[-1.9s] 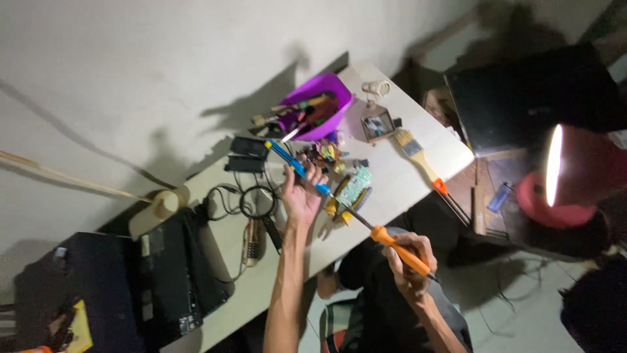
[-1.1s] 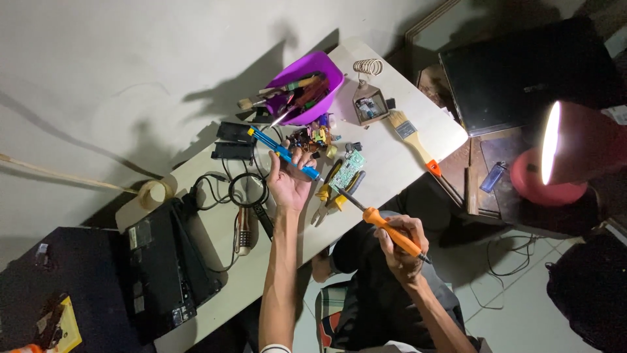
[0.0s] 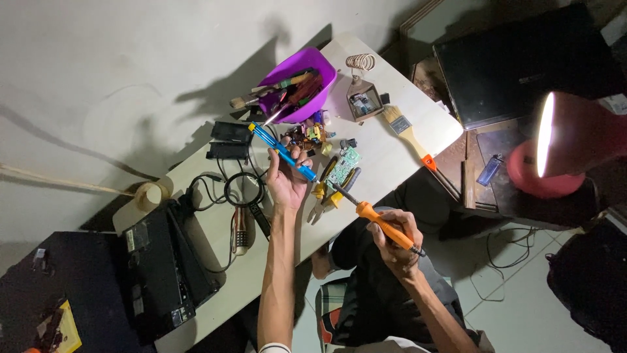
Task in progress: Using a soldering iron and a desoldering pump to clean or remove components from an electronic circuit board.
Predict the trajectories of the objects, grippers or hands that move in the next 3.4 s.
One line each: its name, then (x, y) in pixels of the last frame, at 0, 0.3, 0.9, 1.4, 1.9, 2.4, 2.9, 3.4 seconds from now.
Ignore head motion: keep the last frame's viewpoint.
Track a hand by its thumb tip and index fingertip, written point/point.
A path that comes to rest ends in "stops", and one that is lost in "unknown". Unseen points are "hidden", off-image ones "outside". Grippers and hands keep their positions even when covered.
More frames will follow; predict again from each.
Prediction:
blue desoldering pump: (283, 152) (284, 153) (283, 153) (284, 152) (285, 152) (285, 153) (285, 153) (290, 167)
left hand: (269, 150)/(287, 139) (270, 150)/(288, 138) (270, 151)/(287, 139) (270, 151)/(288, 139) (271, 151)/(288, 139) (271, 152)/(288, 140) (270, 152)/(287, 140) (292, 162)/(299, 165)

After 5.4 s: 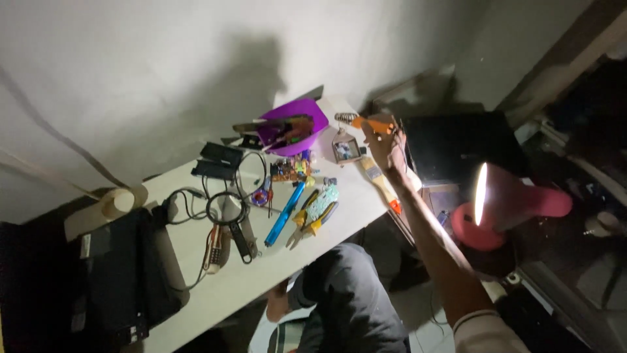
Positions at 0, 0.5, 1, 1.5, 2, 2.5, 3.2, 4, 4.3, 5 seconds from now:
right hand: (363, 120)/(367, 118) (352, 161)/(356, 152) (338, 198)/(322, 186) (331, 198)/(325, 193) (341, 196)/(335, 196) (336, 198)/(329, 198) (358, 254)/(355, 245) (360, 308)/(376, 278) (363, 307)/(370, 298) (355, 303)/(370, 275)

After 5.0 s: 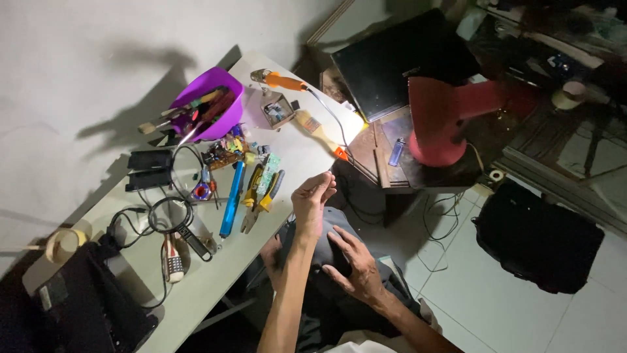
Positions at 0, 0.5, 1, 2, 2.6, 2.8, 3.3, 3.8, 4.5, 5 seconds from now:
thin metal pick with orange grip: (214, 187) (214, 187) (214, 187) (214, 188) (210, 193) (214, 190) (221, 190) (232, 200) (234, 205) (235, 210)
left hand: (328, 177)/(330, 174) (319, 163)/(323, 166) (337, 221)/(345, 212) (221, 201)/(215, 202) (213, 204)/(212, 203) (226, 200)/(225, 197) (242, 192)/(230, 189) (243, 194)/(241, 191) (245, 197)/(244, 193) (248, 198)/(245, 198)
right hand: (325, 265)/(331, 234) (326, 264)/(330, 232) (334, 266)/(340, 237) (331, 265)/(334, 232) (334, 242)/(330, 226) (305, 195)/(300, 189) (279, 166)/(270, 163) (278, 168)/(273, 167) (278, 167)/(274, 167) (280, 161)/(278, 160)

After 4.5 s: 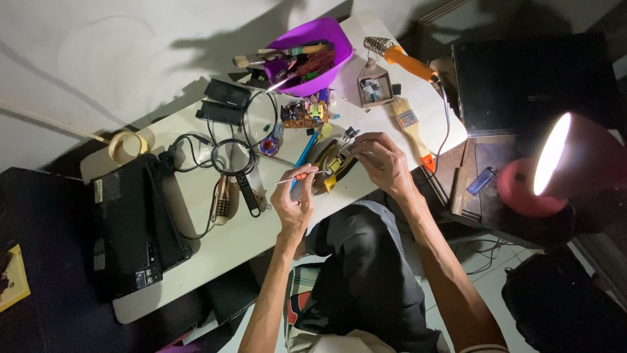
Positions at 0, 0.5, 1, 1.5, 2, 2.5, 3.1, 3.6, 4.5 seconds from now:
thin metal pick with orange grip: (301, 176) (300, 182) (307, 184) (310, 182) (311, 176) (310, 174) (307, 168) (300, 163) (300, 163)
left hand: (312, 171)/(313, 168) (316, 174)/(314, 174) (323, 177)/(320, 177) (323, 178)/(321, 175) (321, 174)/(320, 168) (321, 172)/(318, 165) (319, 166)/(316, 160) (313, 163)/(309, 159) (305, 162)/(307, 154)

